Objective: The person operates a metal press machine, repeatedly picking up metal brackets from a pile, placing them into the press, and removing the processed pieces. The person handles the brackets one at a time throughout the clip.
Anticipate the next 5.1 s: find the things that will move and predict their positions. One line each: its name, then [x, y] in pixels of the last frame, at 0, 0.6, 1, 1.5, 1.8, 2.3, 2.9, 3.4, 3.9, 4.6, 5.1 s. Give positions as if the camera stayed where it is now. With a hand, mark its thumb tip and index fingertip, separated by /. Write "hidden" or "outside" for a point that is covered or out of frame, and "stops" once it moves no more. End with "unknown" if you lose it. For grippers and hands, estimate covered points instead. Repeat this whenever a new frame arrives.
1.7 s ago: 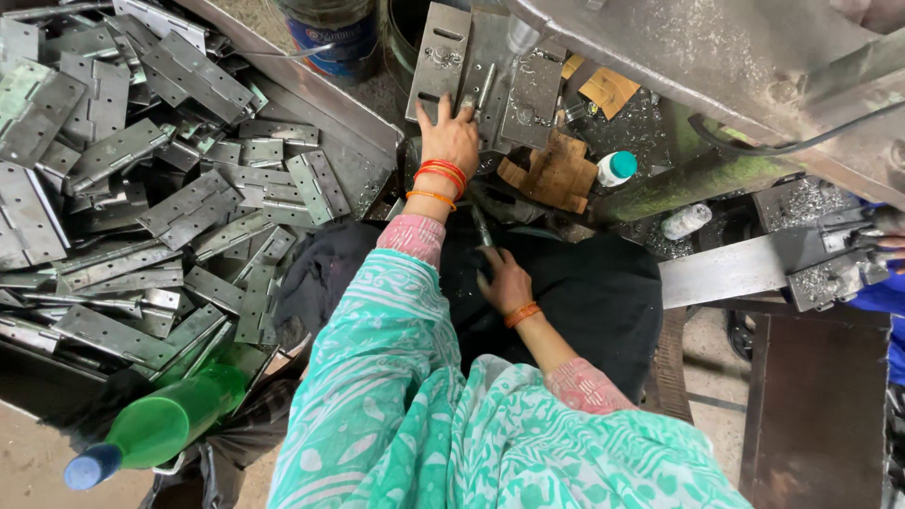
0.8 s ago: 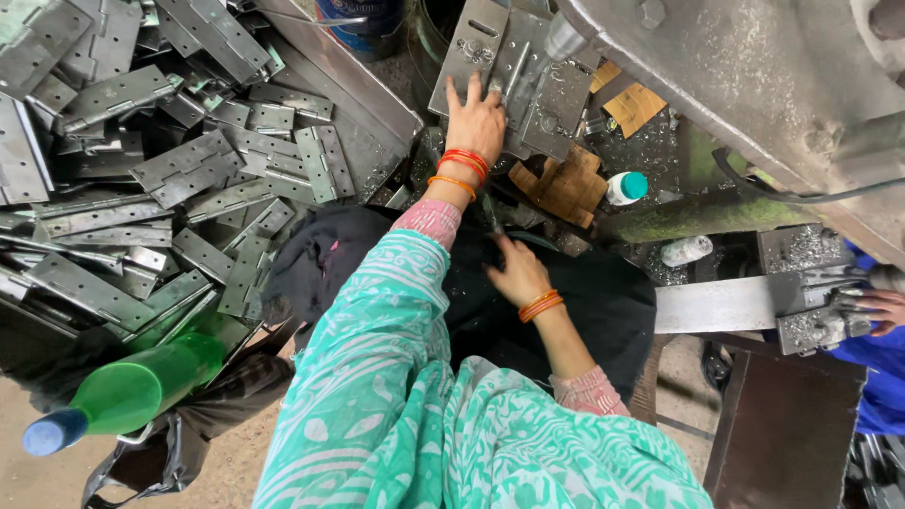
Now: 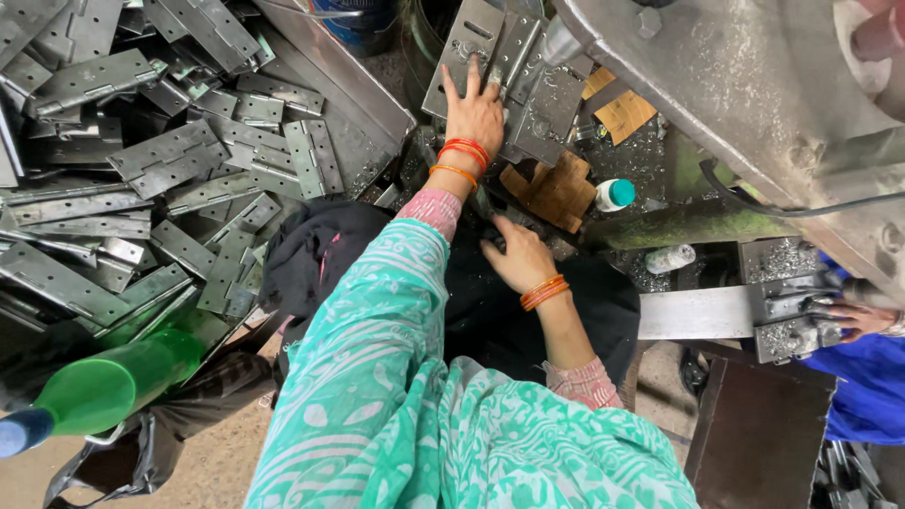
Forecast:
bent metal lever with black grip: [484, 206] [474, 228] [461, 209] [464, 206] [466, 206] [479, 218] [476, 237] [476, 214] [477, 211] [476, 205] [470, 229]
steel hinge with holes: [314, 157] [314, 157] [302, 163] [292, 153] [364, 78] [490, 115] [504, 97] [504, 85] [509, 70] [517, 48] [518, 45]
left hand: [505, 110]/[494, 97] [485, 119]/[473, 100] [312, 184]/[288, 168] [298, 168]/[264, 164] [372, 113]/[347, 102] [486, 169]/[479, 158] [487, 145]/[489, 138] [491, 120]/[485, 113] [490, 117]/[486, 111] [498, 103]/[487, 97] [493, 90]/[487, 80]
right hand: [488, 250]/[499, 223] [464, 270]/[472, 240] [465, 250]/[472, 226] [469, 251]/[473, 229] [474, 250]/[479, 226] [478, 250]/[486, 223] [463, 281]/[484, 228] [477, 262]/[491, 222] [475, 261]/[487, 223] [480, 248]/[485, 220] [460, 273]/[464, 244]

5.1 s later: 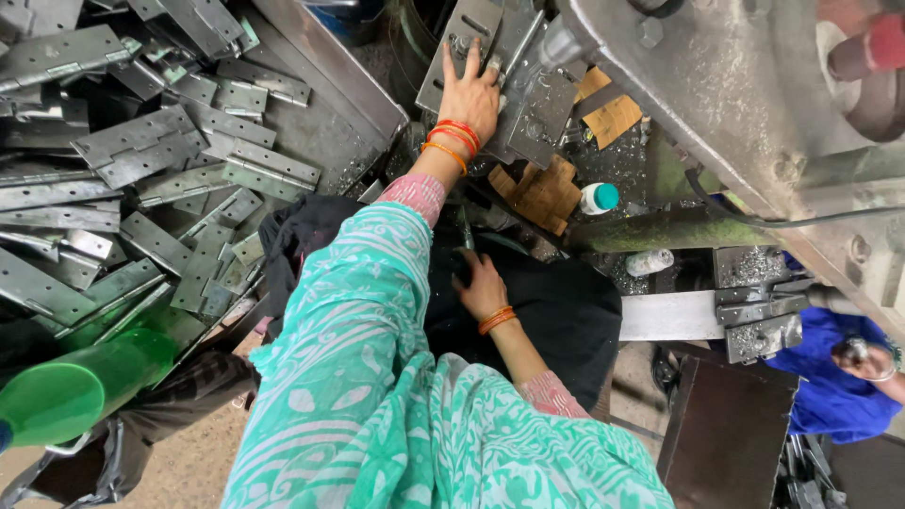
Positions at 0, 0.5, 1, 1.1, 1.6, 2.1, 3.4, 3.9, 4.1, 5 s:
bent metal lever with black grip: [467, 232] [483, 214] [485, 214] [485, 214] [485, 214] [482, 214] [472, 226] [475, 212] [465, 242] [451, 221]
steel hinge with holes: [522, 49] [494, 116] [508, 135] [512, 148] [489, 133] [498, 109] [511, 77] [518, 65] [520, 52] [513, 39]
steel hinge with holes: [202, 269] [202, 269] [202, 269] [202, 269] [202, 269] [202, 269] [202, 269] [202, 269] [202, 269] [219, 248]
left hand: [496, 94]/[490, 83] [486, 167]/[476, 161] [490, 153]/[497, 138] [482, 143]/[490, 125] [482, 121]/[482, 91] [478, 145]/[486, 130] [498, 114]/[493, 108] [503, 119]/[492, 106] [504, 109]/[494, 94] [221, 286]/[209, 272]
right hand: [456, 277]/[461, 248] [485, 256]/[491, 233] [509, 227]/[525, 202] [518, 212]/[536, 188] [523, 182]/[532, 167] [485, 261]/[498, 227] [468, 274]/[479, 243] [482, 258]/[488, 231] [455, 281]/[461, 251] [462, 263]/[467, 238]

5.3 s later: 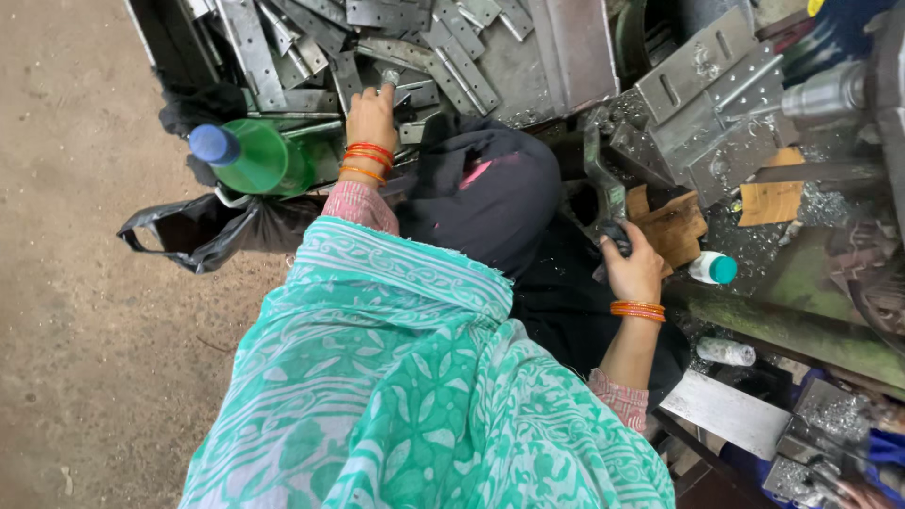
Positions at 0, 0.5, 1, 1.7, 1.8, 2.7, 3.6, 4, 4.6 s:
bent metal lever with black grip: [612, 197] [633, 192] [638, 197] [631, 202] [631, 197] [618, 210] [615, 216] [610, 220] [630, 203]
steel hinge with holes: [404, 96] [726, 93] [729, 110] [745, 106] [744, 105] [757, 94] [759, 88] [772, 84] [779, 75]
left hand: [380, 116]/[387, 88] [679, 122]/[708, 94] [685, 148]/[691, 135] [687, 139]/[697, 139] [685, 139]/[695, 139] [715, 123]/[704, 114] [707, 125]/[703, 116] [725, 120]/[720, 113] [723, 115]/[717, 104]
right hand: [604, 237]/[622, 220] [613, 228]/[632, 213] [612, 236]/[630, 219] [604, 240]/[629, 219] [605, 240]/[629, 218] [592, 243]/[609, 221] [585, 243]/[604, 223] [580, 249]/[602, 229] [614, 241]/[633, 222]

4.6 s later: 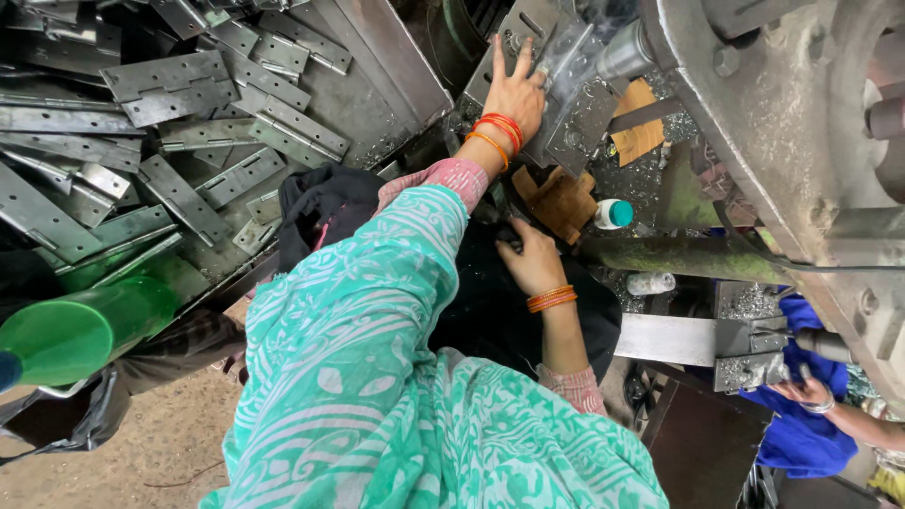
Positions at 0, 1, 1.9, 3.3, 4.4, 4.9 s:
steel hinge with holes: [568, 59] [546, 101] [606, 133] [553, 82] [565, 60] [565, 57]
left hand: [543, 103]/[535, 93] [516, 151]/[516, 137] [562, 104]/[568, 84] [535, 114]/[527, 107] [537, 107]/[531, 103] [536, 115]/[534, 97]
right hand: [501, 246]/[511, 222] [500, 237]/[507, 212] [615, 164]/[628, 161] [492, 253]/[507, 221] [480, 260]/[488, 233] [483, 246]/[496, 217]

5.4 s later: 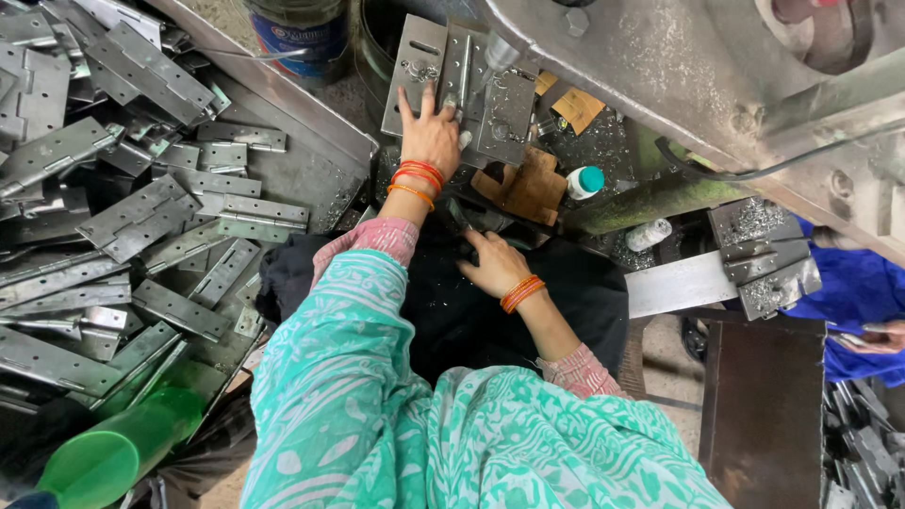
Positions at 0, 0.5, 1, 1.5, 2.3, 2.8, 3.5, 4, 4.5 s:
bent metal lever with black grip: [457, 215] [463, 223] [481, 214] [473, 232] [449, 236] [423, 232] [426, 234] [428, 233] [448, 219]
steel hinge with holes: hidden hidden hidden hidden hidden hidden hidden [245, 303] [207, 267]
left hand: [459, 138]/[451, 121] [444, 135]/[453, 126] [459, 127]/[462, 112] [473, 104]/[459, 92] [246, 215]/[225, 193] [236, 315]/[227, 291] [231, 304]/[206, 288] [225, 302]/[206, 285] [228, 291]/[219, 279]
right hand: [461, 266]/[466, 232] [468, 277]/[472, 245] [481, 276]/[481, 241] [470, 285]/[473, 250] [453, 281]/[458, 252] [435, 279]/[438, 252] [435, 280]/[437, 250] [436, 281]/[438, 252] [446, 269]/[450, 240]

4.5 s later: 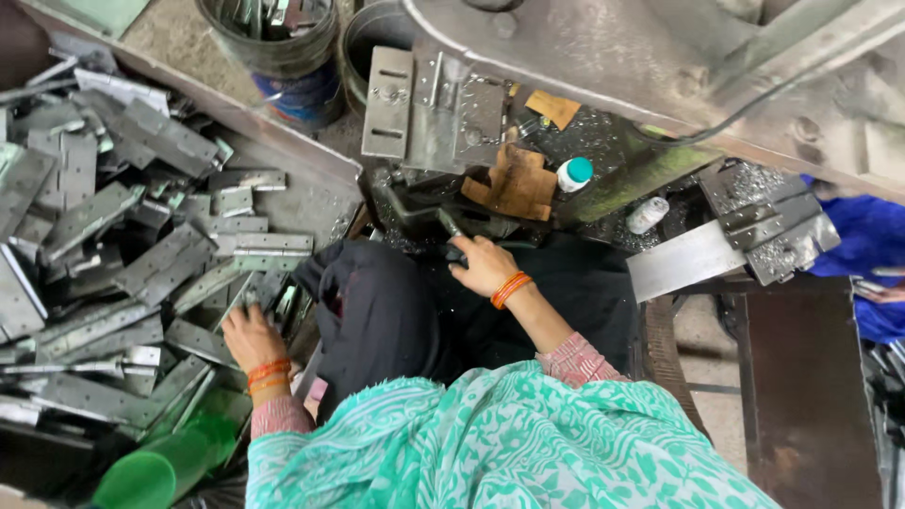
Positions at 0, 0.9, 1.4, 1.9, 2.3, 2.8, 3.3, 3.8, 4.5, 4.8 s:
bent metal lever with black grip: [448, 223] [456, 224] [472, 225] [472, 225] [472, 225] [472, 225] [472, 225] [472, 225] [465, 249] [466, 224]
steel hinge with holes: [245, 297] [259, 300] [361, 210] [509, 234] [519, 233] [525, 239] [487, 207] [451, 152] [457, 130] [457, 120]
left hand: [264, 317]/[256, 307] [263, 292]/[246, 273] [358, 230]/[337, 196] [483, 228]/[477, 205] [508, 215]/[499, 184] [511, 213]/[502, 184] [449, 188]/[415, 156] [446, 188]/[441, 178] [453, 181]/[445, 166] [453, 154]/[446, 148]
right hand: [453, 269]/[454, 243] [452, 274]/[455, 249] [436, 275]/[444, 217] [515, 273]/[528, 224] [525, 273]/[528, 234] [543, 268]/[542, 234] [520, 217]/[504, 211] [489, 238]/[481, 208] [470, 301]/[480, 255] [478, 268]/[486, 234]

